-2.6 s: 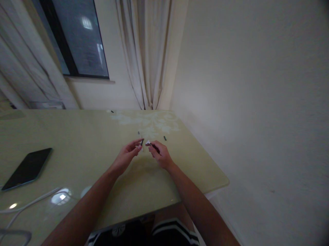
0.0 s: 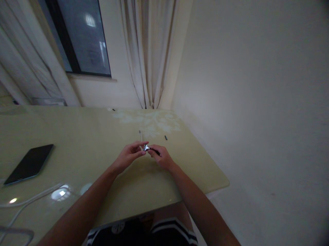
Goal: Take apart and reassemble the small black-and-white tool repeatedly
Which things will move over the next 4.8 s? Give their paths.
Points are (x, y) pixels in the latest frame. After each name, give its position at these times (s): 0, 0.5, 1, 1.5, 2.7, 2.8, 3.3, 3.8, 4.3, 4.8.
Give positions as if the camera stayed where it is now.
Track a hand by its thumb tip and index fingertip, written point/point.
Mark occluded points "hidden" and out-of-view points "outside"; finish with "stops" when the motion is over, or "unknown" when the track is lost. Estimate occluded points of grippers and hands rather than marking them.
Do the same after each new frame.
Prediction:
black-and-silver razor handle: (154, 150) (153, 149) (153, 148) (171, 130) (175, 140) stops
dark razor blade cartridge: (145, 147) (146, 145) (144, 145) (167, 126) (172, 133) stops
dark razor blade cartridge: (166, 137) (166, 137) (166, 137) (166, 137) (164, 138) (163, 138) (155, 144) (146, 146) (149, 147) (137, 160)
white toothbrush: (142, 138) (142, 138) (142, 138) (142, 138) (184, 128) (184, 128) (175, 131) (155, 141) (157, 140) (160, 140)
left hand: (146, 152)/(148, 143) (145, 148)/(147, 142) (145, 148)/(146, 142) (145, 153)/(145, 146) (162, 139)/(161, 138) (164, 141)/(162, 135) (156, 147)/(156, 143) (150, 148)/(146, 141) (152, 150)/(150, 143) (144, 150)/(143, 150)
right hand: (147, 151)/(144, 151) (148, 148)/(146, 151) (148, 148)/(146, 150) (169, 131)/(170, 132) (182, 127)/(177, 135) (182, 128)/(177, 136) (170, 130)/(168, 138) (149, 144)/(149, 148) (150, 146)/(152, 148) (153, 142)/(155, 144)

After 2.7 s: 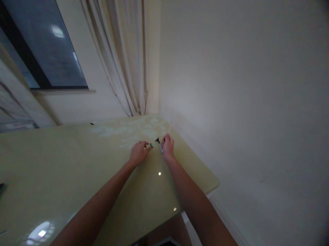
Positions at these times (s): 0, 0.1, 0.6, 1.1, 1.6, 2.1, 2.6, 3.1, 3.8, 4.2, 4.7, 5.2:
dark razor blade cartridge: (151, 146) (151, 146) (142, 154) (129, 160) (133, 160) (123, 177) (124, 176) (131, 163) (136, 165) (135, 166) (133, 160) (127, 156)
white toothbrush: (168, 133) (168, 133) (160, 137) (138, 152) (140, 151) (145, 149) (145, 150) (138, 153) stops
left hand: (150, 147)/(149, 146) (153, 148)/(150, 142) (144, 156)/(144, 152) (134, 161)/(129, 154) (137, 162)/(133, 155) (129, 163)/(129, 164) (125, 179)/(125, 173) (133, 165)/(133, 159) (135, 167)/(135, 163) (135, 168)/(138, 158) (133, 164)/(133, 156) (128, 159)/(127, 152)
right hand: (167, 131)/(164, 140) (168, 132)/(164, 140) (155, 136)/(155, 144) (132, 157)/(135, 160) (134, 158)/(137, 159) (138, 153)/(142, 154) (139, 153)/(142, 155) (132, 160)/(135, 162) (135, 158)/(139, 159) (133, 162)/(134, 162) (133, 160)/(135, 161) (141, 150)/(138, 161)

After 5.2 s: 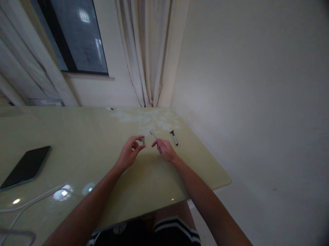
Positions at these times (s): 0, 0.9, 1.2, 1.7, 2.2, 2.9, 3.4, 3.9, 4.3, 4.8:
white toothbrush: (157, 141) (151, 144) (151, 144) (151, 145) (152, 142) (151, 143) (149, 148) (152, 142) stops
right hand: (157, 138)/(153, 148) (152, 144)/(153, 152) stops

